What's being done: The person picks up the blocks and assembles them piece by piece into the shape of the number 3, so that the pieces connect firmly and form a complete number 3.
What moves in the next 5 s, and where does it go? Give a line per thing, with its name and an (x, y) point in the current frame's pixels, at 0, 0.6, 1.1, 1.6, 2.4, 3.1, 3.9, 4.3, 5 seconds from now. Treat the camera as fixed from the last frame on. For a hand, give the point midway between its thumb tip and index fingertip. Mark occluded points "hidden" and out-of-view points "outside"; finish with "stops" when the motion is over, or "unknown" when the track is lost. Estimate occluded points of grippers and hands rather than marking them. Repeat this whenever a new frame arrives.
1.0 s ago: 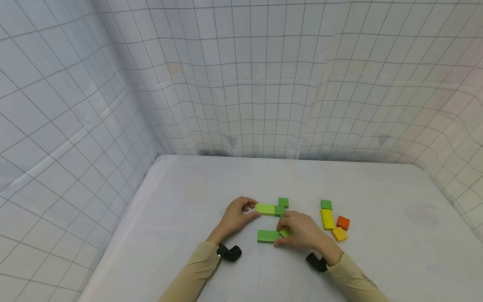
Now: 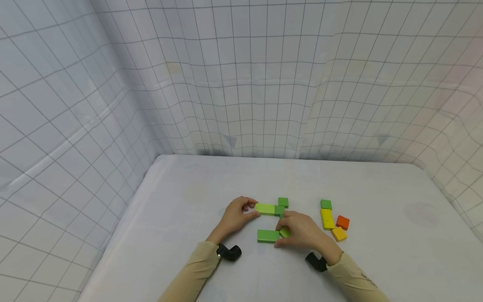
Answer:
green square block: (326, 204) (326, 204) (325, 204) (324, 205) (312, 203) (307, 209) (306, 223) (306, 225) (300, 250)

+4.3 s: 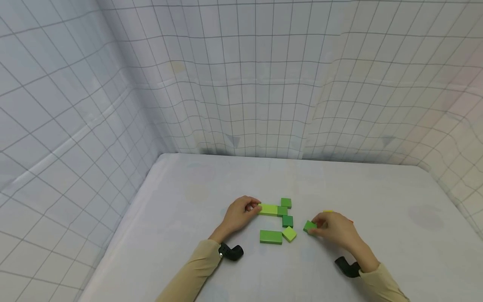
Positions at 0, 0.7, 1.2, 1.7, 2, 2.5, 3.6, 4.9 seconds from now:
green square block: (309, 226) (303, 252) (280, 259) (261, 254) (256, 250) (250, 248) (250, 236) (252, 231)
right hand: (303, 229) (297, 252) (274, 260) (256, 255) (250, 251) (245, 249) (244, 238) (247, 235)

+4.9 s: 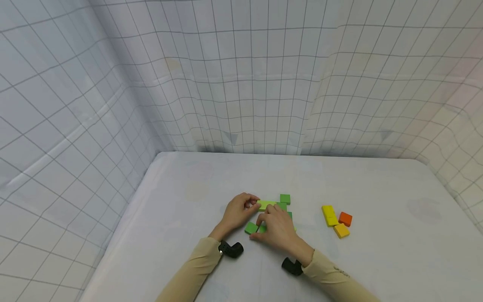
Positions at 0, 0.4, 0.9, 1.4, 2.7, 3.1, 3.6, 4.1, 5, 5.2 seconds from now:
right hand: (246, 232) (247, 232) (248, 233) (248, 232) (249, 233) (260, 223) (289, 207) (320, 204) (337, 215) (337, 210)

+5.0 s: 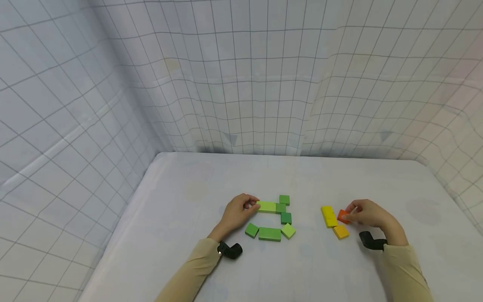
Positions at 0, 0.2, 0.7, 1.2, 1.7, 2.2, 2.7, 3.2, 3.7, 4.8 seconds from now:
red-orange square block: (343, 216) (342, 211) (326, 195) (305, 187) (290, 186) (285, 188) stops
right hand: (337, 216) (336, 211) (320, 196) (299, 188) (286, 186) (281, 188) (280, 191) (279, 191) (285, 187) (325, 218)

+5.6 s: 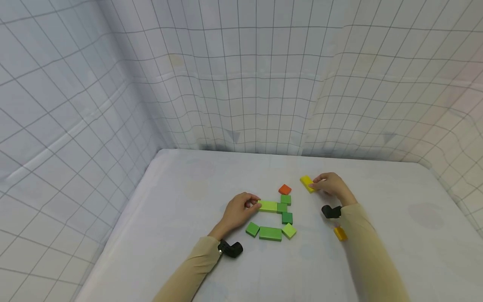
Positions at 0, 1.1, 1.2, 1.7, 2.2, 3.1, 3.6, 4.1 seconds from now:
long yellow block: (309, 184) (275, 177) (275, 178) (273, 181) stops
right hand: (304, 185) (270, 175) (270, 176) (269, 179) stops

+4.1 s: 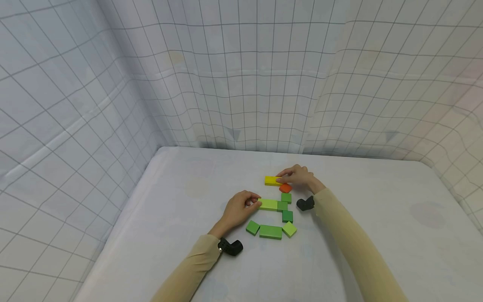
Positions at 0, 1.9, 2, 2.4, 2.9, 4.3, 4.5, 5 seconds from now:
yellow square block: hidden (322, 205) (317, 198) (311, 193) (292, 172) (258, 177) stops
right hand: (269, 178) (315, 203) (309, 197) (305, 192) (287, 173) (252, 175) stops

